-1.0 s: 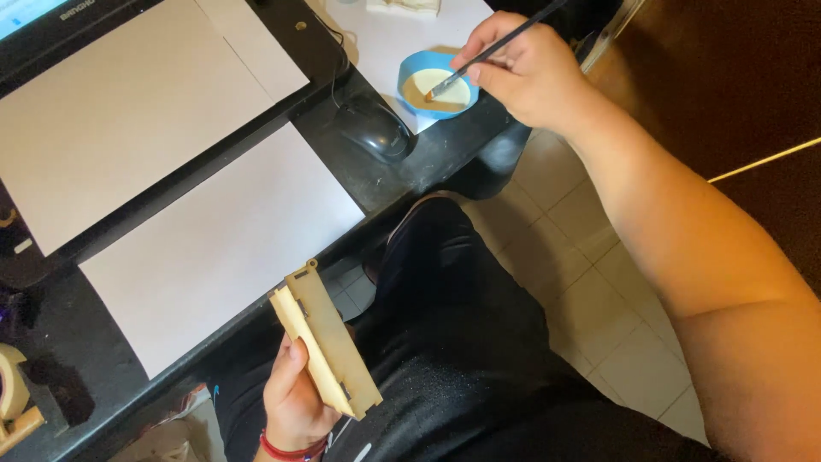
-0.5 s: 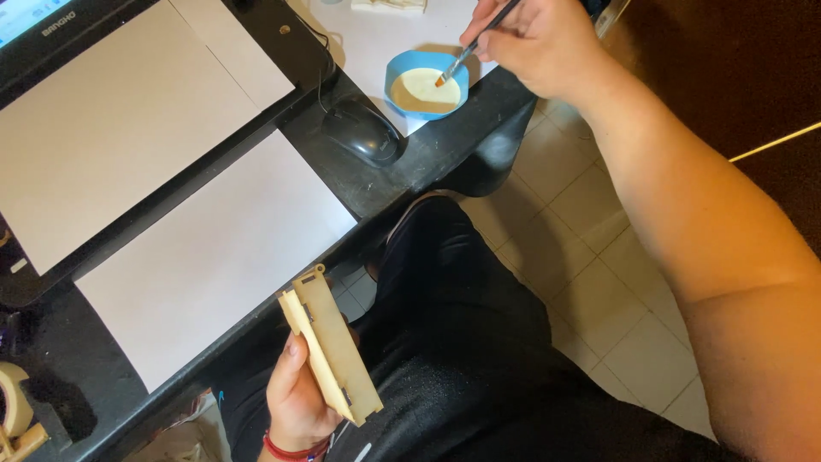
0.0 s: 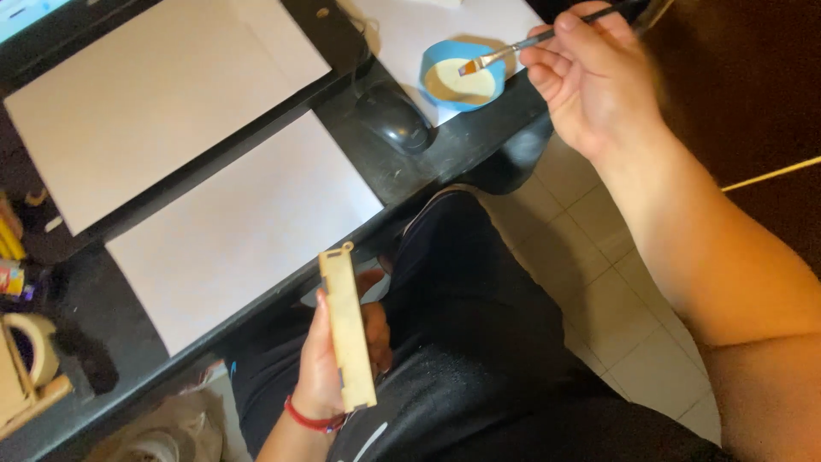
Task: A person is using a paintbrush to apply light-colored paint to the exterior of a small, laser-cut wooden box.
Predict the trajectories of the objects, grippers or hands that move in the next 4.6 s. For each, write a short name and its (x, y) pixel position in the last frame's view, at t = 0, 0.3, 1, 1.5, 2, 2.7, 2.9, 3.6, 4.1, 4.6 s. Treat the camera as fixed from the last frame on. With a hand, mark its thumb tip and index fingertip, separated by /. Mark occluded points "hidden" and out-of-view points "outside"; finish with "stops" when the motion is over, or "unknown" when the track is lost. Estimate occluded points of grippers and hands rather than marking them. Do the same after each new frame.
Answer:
small laser-cut wooden box: (348, 329) (365, 313) (362, 320) (358, 320) (357, 315) (363, 320) (366, 318) (366, 319) (363, 311) (356, 314)
paintbrush with dark blue handle: (549, 35) (460, 245) (453, 368) (446, 388) (444, 415) (432, 307) (409, 331) (431, 384) (433, 418) (439, 400)
left hand: (321, 294)/(383, 272) (327, 286)/(393, 272) (316, 298)/(384, 277) (311, 300)/(374, 275) (309, 299)/(369, 274) (311, 302)/(374, 295) stops
right hand: (558, 21)/(566, 21) (462, 244)/(469, 217) (439, 374)/(451, 367) (441, 391)/(448, 381) (441, 413)/(441, 412) (462, 319)/(461, 291) (404, 332)/(416, 318) (434, 378)/(413, 364) (441, 414)/(421, 402) (451, 405)/(428, 397)

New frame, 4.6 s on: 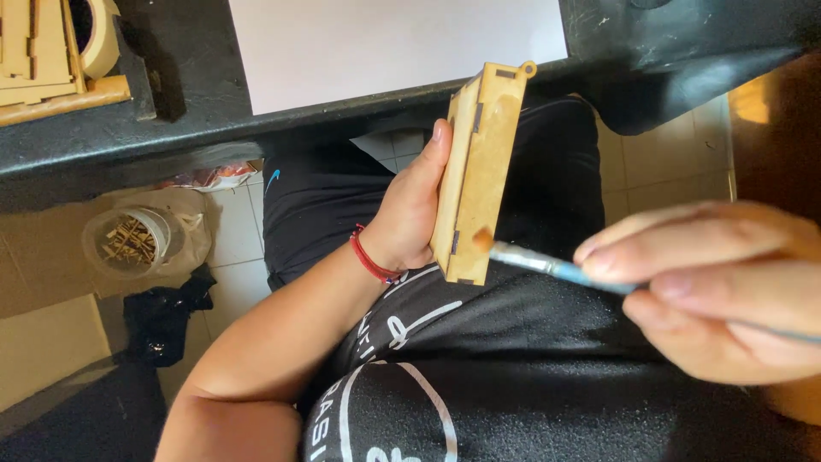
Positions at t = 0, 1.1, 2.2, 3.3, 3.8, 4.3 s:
small laser-cut wooden box: (478, 172) (479, 161) (483, 188) (481, 227) (480, 235) (474, 235)
paintbrush with dark blue handle: (648, 291) (638, 276) (700, 181) (781, 193) (762, 266) (747, 262)
left hand: (438, 127)/(496, 159) (438, 124)/(493, 156) (443, 131)/(502, 148) (462, 162)/(524, 186) (461, 170)/(506, 206) (462, 174)/(506, 202)
right hand: (640, 303)/(662, 281) (618, 297)/(639, 279) (698, 174)/(708, 149) (766, 201)/outside (721, 264)/(800, 245) (678, 292)/(728, 278)

